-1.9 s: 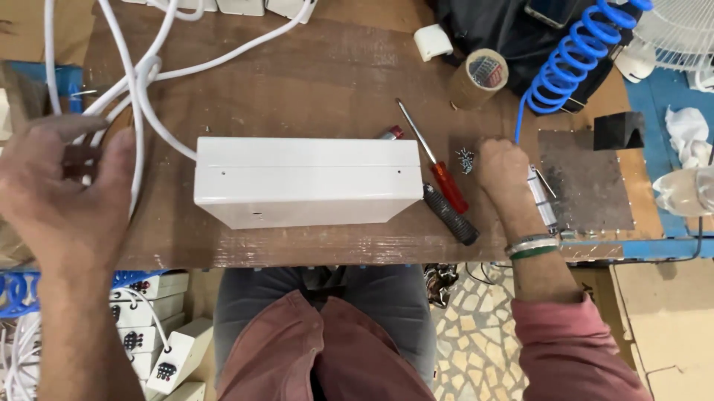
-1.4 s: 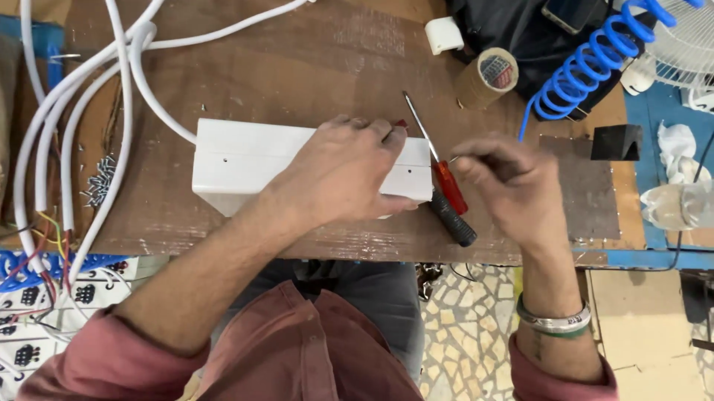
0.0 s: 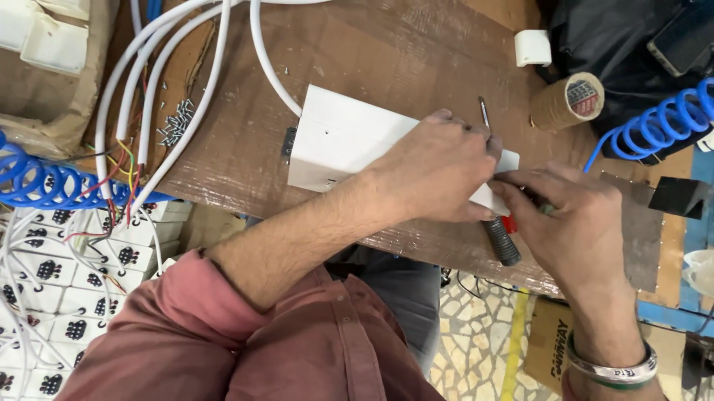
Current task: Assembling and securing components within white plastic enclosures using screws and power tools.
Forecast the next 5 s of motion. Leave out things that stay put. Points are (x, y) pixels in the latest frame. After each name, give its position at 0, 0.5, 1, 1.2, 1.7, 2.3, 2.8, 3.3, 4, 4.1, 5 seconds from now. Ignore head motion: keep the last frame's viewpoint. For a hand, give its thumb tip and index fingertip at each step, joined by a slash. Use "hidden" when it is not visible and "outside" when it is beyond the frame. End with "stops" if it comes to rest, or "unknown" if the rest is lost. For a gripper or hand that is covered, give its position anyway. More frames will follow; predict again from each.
small mallet with red tips and black grip: (498, 236) (498, 236) (498, 236) (504, 219) (641, 89) (291, 56) (302, 57) (337, 64) (507, 200) (500, 208) (492, 230)
left hand: (487, 213)/(477, 153) (490, 213)/(467, 158) (488, 209)/(482, 134) (489, 204)/(484, 132) (499, 204)/(491, 139) (487, 170)/(487, 150) (488, 201)/(488, 142) (488, 210)/(485, 145) (502, 210)/(487, 134) (503, 210)/(506, 131) (500, 216)/(504, 136)
right hand: (507, 192)/(505, 175) (494, 192)/(504, 168) (516, 217)/(532, 206) (507, 203)/(521, 195) (654, 107)/(652, 71) (424, 24)/(359, 45) (414, 38)/(353, 47) (429, 48)/(375, 60) (498, 220)/(516, 191) (491, 218)/(506, 197) (540, 176)/(548, 178)

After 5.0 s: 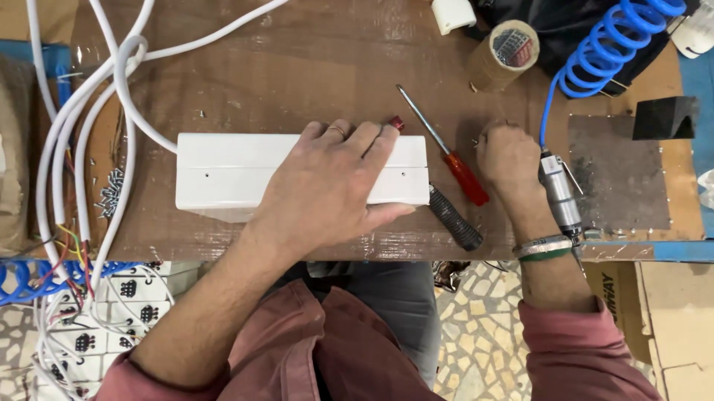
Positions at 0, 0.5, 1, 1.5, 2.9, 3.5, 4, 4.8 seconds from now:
right hand: (487, 140)/(496, 139) (479, 140)/(477, 132) (478, 141)/(472, 128) (474, 129)/(480, 128) (402, 186)/(399, 162) (398, 180)/(400, 166) (404, 179)/(401, 166) (407, 180)/(406, 169)

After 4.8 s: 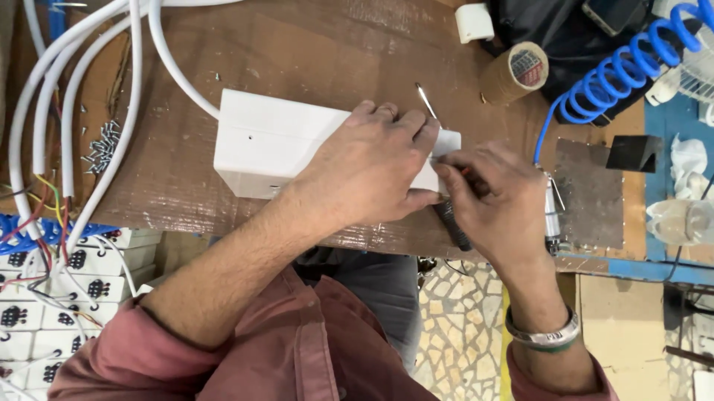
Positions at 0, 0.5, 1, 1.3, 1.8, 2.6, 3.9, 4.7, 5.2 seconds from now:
silver pneumatic screwdriver: (551, 212) (551, 212) (551, 212) (551, 212) (551, 212) (551, 212) (551, 212) (551, 212) (531, 189)
small silver screw: (434, 160) (446, 167) (446, 167) (446, 167) (446, 167) (432, 162) (446, 170) (452, 173) hidden
left hand: (429, 194)/(420, 126) (441, 195)/(428, 122) (434, 196)/(430, 127) (439, 193)/(430, 121) (437, 198)/(431, 127) (425, 193)/(421, 128) (432, 202)/(436, 140) (416, 202)/(428, 140) (426, 179)/(422, 108)
right hand: (444, 172)/(447, 161) (426, 209)/(453, 198) (452, 192)/(475, 187) (465, 197)/(485, 187) (448, 185)/(457, 155) (439, 176)/(446, 167) (443, 179)/(480, 146) (444, 184)/(485, 169) (517, 205)/(556, 192)

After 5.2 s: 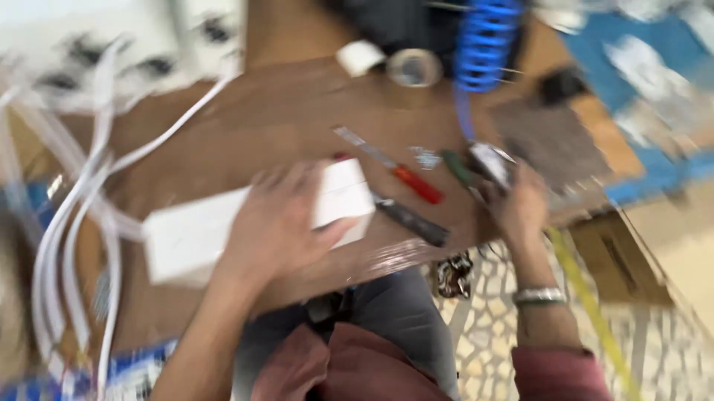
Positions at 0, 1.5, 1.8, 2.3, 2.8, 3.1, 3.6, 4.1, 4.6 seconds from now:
silver pneumatic screwdriver: (495, 168) (363, 94) (346, 98) (338, 101) (339, 114) (338, 117) (351, 143) (353, 140) (344, 144)
left hand: (351, 219)/(322, 165) (322, 193)/(327, 181) (323, 192)/(326, 182) (335, 185)/(332, 172) (325, 183)/(333, 180) (291, 181)/(325, 166) (340, 206)/(331, 182) (341, 204)/(335, 188) (340, 208)/(330, 191)
right hand: (492, 187)/(519, 160) (315, 125)/(325, 72) (309, 135)/(306, 86) (308, 155)/(291, 101) (310, 170)/(294, 112) (298, 165)/(294, 112) (310, 167)/(306, 116) (316, 168)/(307, 104) (303, 170)/(316, 136)

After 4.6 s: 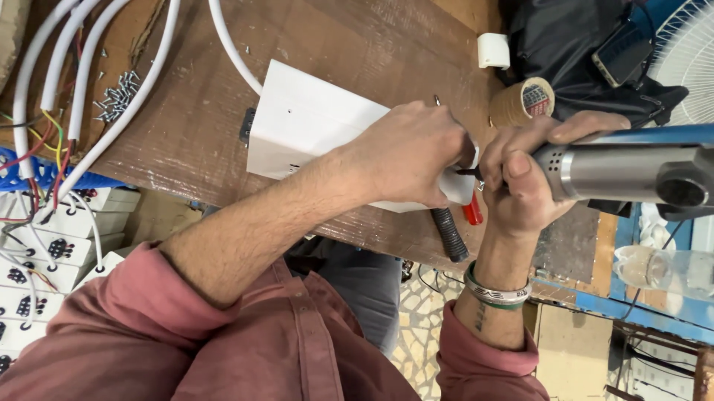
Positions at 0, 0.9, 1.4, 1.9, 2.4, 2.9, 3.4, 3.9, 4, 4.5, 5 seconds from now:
silver pneumatic screwdriver: (611, 173) (695, 267) (636, 341) (599, 326) (668, 340) (551, 264) (521, 219) (496, 178) (485, 131) (477, 49) (492, 87)
small silver screw: hidden hidden hidden hidden (425, 263) (343, 254) (336, 224) (328, 201) (321, 169) (317, 138) (320, 142)
left hand: (444, 194)/(447, 173) (454, 201)/(487, 155) (482, 153)/(479, 161) (467, 171)/(464, 173) (412, 276)/(422, 267) (332, 267)/(343, 250) (323, 241)/(332, 223) (322, 219)/(314, 153) (317, 184)/(298, 106) (306, 150)/(275, 76) (320, 160)/(282, 80)
right hand: (514, 157)/(567, 136) outside (605, 321)/(609, 304) (573, 310)/(572, 293) (673, 380)/outside (456, 311)/(593, 225) (562, 235)/(568, 153) (539, 165)/(558, 62) (495, 104)/(508, 6) (430, 35)/(418, 42) (470, 60)/(452, 95)

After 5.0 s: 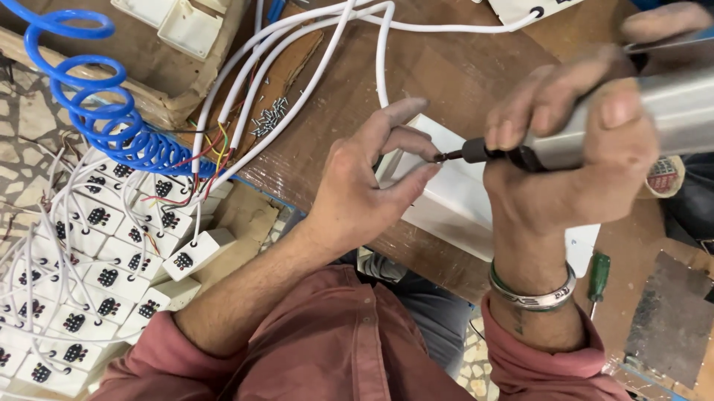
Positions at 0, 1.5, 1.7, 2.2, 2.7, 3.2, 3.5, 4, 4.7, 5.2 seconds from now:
silver pneumatic screwdriver: (625, 126) (623, 154) (616, 144) (607, 92) (600, 88) (589, 86) (576, 73) (579, 84) (559, 59) (575, 72)
small silver screw: (436, 158) (433, 171) (436, 163) (431, 148) (426, 151) (422, 150) (428, 151) (429, 148) (430, 149) (440, 152)
left hand: (431, 173)/(418, 104) (426, 181)/(456, 88) (425, 168)/(435, 82) (424, 156)/(423, 68) (411, 150)/(419, 72) (413, 166)/(426, 90) (420, 158)/(420, 93) (416, 155)/(414, 98) (418, 158)/(415, 94) (429, 161)/(425, 101)
right hand: (606, 102)/(582, 129) (658, 135)/(679, 62) (648, 124)/(614, 122) (546, 78)/(546, 62) (582, 107)/(521, 88) (509, 70)/(580, 14) (498, 75)/(580, 5) (485, 80)/(583, 12) (475, 73)/(494, 42) (487, 85)/(516, 22)

